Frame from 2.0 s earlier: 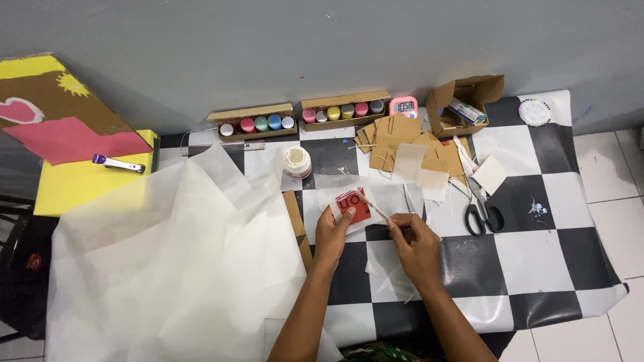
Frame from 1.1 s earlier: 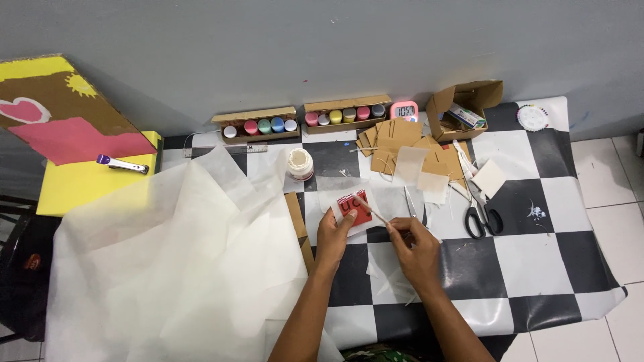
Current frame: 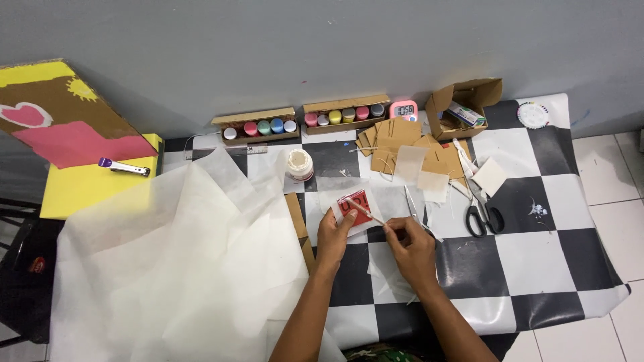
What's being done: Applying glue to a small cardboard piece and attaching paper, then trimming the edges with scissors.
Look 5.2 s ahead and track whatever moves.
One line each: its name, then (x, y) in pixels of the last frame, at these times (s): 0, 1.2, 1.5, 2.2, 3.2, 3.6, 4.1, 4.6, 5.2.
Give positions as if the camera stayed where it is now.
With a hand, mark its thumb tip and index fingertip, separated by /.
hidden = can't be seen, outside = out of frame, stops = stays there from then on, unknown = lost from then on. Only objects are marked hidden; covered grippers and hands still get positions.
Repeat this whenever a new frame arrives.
red cardboard square with white paper backing: (354, 209) (353, 209) (361, 216) (370, 229) (367, 229) (366, 228) (368, 230) (375, 226) (378, 223)
wooden glue applicator stick: (367, 214) (292, 159) stops
left hand: (355, 212)/(354, 206) (353, 210)/(355, 204) (362, 217)/(361, 212) (372, 227)/(371, 228) (357, 205)/(362, 218) (351, 206)/(357, 221) (366, 207)/(364, 216) (366, 211)/(365, 214) (367, 214)/(366, 213)
right hand: (384, 225)/(388, 229) (335, 157)/(326, 151) (364, 189)/(356, 196) (370, 211)/(371, 217) (370, 212)/(370, 216) (377, 209)/(376, 215) (375, 212)/(376, 216) (379, 208)/(377, 207) (377, 213)/(378, 211)

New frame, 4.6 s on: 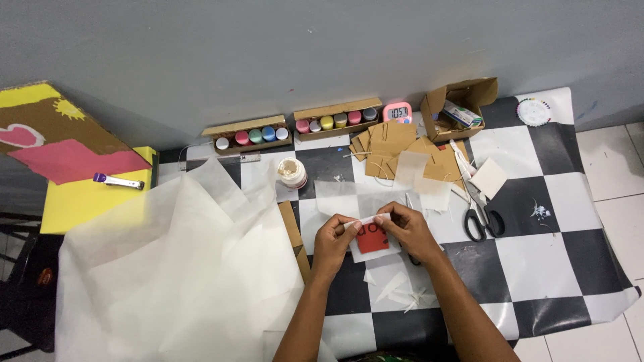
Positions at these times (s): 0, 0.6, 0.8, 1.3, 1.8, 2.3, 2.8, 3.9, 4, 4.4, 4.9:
red cardboard square with white paper backing: (371, 237) (374, 234) (371, 226) (370, 218) (366, 228) (365, 230) (363, 226) stops
left hand: (361, 222)/(361, 224) (362, 225)/(363, 223) (357, 221)/(357, 218) (358, 223)/(355, 215) (363, 229)/(358, 214) (367, 235)/(365, 225) (366, 231)/(362, 219) stops

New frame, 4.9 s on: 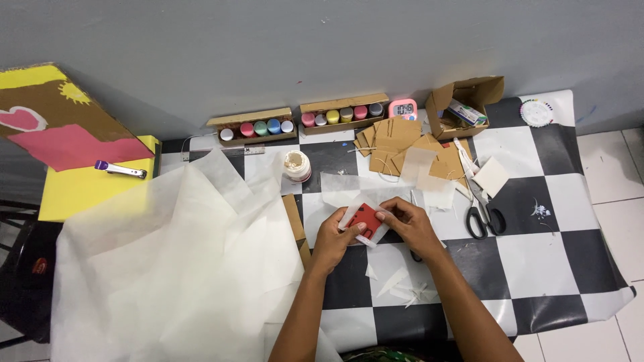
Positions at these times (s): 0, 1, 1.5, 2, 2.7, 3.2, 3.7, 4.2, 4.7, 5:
wooden glue applicator stick: (290, 164) (290, 164) (290, 164) (290, 164) (292, 157) (300, 142) (377, 174) (390, 204) (386, 205) (384, 210)
left hand: (369, 223)/(365, 211) (364, 224)/(361, 211) (363, 220)/(363, 212) (353, 219)/(356, 216) (359, 215)/(351, 202) (360, 216)/(358, 204) (362, 217)/(359, 206) stops
right hand: (377, 214)/(376, 211) (373, 218)/(373, 215) (363, 273)/(363, 258) (287, 172)/(285, 154) (289, 158)/(286, 153) (307, 134)/(307, 128) (405, 168)/(403, 168) (413, 213)/(413, 203) (407, 216)/(407, 208) (406, 223)/(405, 217)

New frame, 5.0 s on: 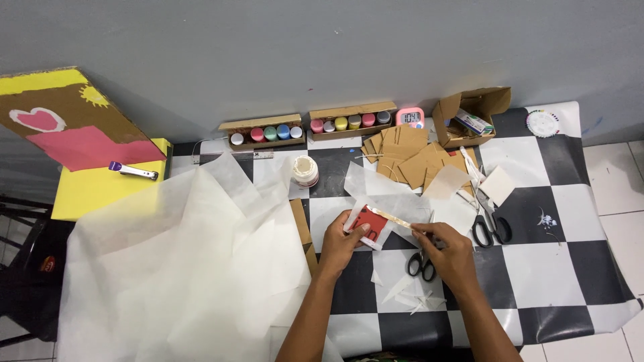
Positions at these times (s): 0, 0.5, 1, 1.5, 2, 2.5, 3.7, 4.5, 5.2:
right hand: (414, 233)/(412, 227) (420, 235)/(414, 232) (421, 235)/(414, 233) (411, 230)/(405, 227) (425, 237)/(419, 234) (419, 233)/(414, 232) (417, 231)/(412, 231) (425, 234)/(421, 233) (427, 230)/(422, 230)

